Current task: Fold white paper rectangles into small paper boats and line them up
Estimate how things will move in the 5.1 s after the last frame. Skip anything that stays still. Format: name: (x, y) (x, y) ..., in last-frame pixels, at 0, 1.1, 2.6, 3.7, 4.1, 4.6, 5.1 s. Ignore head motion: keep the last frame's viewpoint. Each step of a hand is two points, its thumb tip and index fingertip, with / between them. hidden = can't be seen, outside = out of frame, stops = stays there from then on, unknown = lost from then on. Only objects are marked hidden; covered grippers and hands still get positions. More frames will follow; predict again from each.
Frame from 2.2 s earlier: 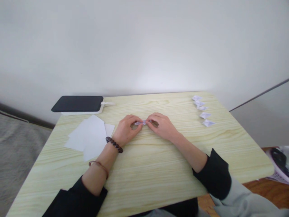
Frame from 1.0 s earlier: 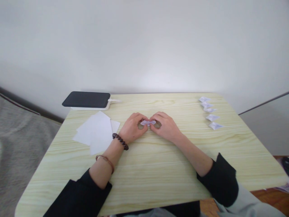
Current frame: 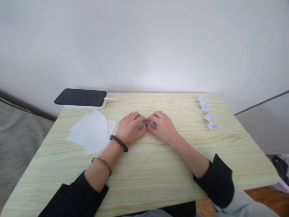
left hand: (145, 124)/(146, 123) (144, 124)/(145, 123) (142, 119)/(143, 120) (144, 122)/(146, 120) (145, 124)/(146, 122) (142, 120)/(141, 115) (141, 119)/(140, 118)
right hand: (147, 124)/(147, 123) (147, 124)/(146, 123) (150, 118)/(149, 120) (148, 122)/(146, 121) (148, 123)/(146, 121) (151, 119)/(150, 118) (152, 117)/(151, 119)

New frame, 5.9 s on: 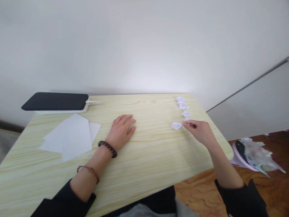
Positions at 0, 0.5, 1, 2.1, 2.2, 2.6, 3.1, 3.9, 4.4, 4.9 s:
white paper boat: (176, 126) (189, 127) (190, 129) stops
white paper sheet: (77, 137) (77, 137) (77, 137) (73, 132) (73, 133) (71, 135) (68, 135) (61, 126) (76, 116) (100, 124)
right hand: (183, 123)/(183, 125) (196, 124)/(197, 125) (161, 126)/(160, 126) (134, 124)/(131, 123) (134, 124)/(131, 123) (134, 124)/(131, 123) (134, 124)/(131, 123) (134, 124)/(131, 123) (134, 124)/(131, 123) (132, 122)/(131, 122)

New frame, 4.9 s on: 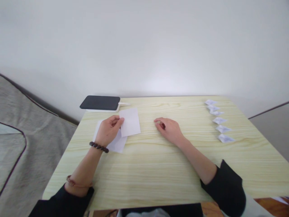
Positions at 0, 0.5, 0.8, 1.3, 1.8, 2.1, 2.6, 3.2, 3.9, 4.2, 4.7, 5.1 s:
white paper sheet: (130, 122) (152, 119) (154, 122) (153, 125) (154, 125) (153, 125) (153, 125) (153, 125) (153, 127) (153, 129) (153, 130) (152, 127)
left hand: (126, 119)/(124, 121) (152, 119)/(149, 117) (145, 112)/(148, 119) (152, 121)/(149, 118) (152, 119)/(151, 120) (152, 120)/(150, 119) (151, 120)/(150, 119) (152, 120)/(150, 119) (153, 121)/(152, 123) (154, 122)/(153, 125) (154, 122)/(153, 125) (152, 120)/(150, 122)
right hand: (156, 123)/(154, 123) (158, 119)/(157, 119) (163, 118)/(156, 117) (160, 119)/(155, 118) (158, 121)/(155, 120) (158, 122)/(155, 120) (157, 123)/(155, 120) (157, 122)/(156, 118) (156, 122)/(155, 123) (155, 124)/(155, 124) (156, 125)/(156, 125) (157, 122)/(160, 124)

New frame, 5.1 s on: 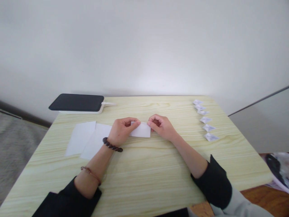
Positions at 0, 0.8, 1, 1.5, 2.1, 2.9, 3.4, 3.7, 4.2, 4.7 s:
right hand: (147, 124)/(150, 126) (145, 126)/(144, 129) (147, 124)/(147, 127) (146, 125)/(147, 127) (146, 121)/(148, 120) (148, 125)/(144, 125) (149, 125)/(144, 125) (149, 125)/(145, 125) (152, 125)/(147, 125) (154, 126)/(151, 126)

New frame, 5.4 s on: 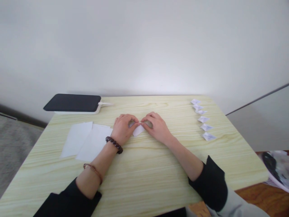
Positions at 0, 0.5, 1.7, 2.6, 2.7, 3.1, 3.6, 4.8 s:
white paper sheet: (139, 130) (140, 130) (143, 124) (139, 116) stops
right hand: (142, 123)/(141, 123) (143, 125)/(143, 129) (147, 120)/(147, 113) (144, 124)/(140, 125) (144, 125)/(139, 125) (144, 123)/(142, 124) (143, 124)/(143, 125) (141, 125)/(143, 125)

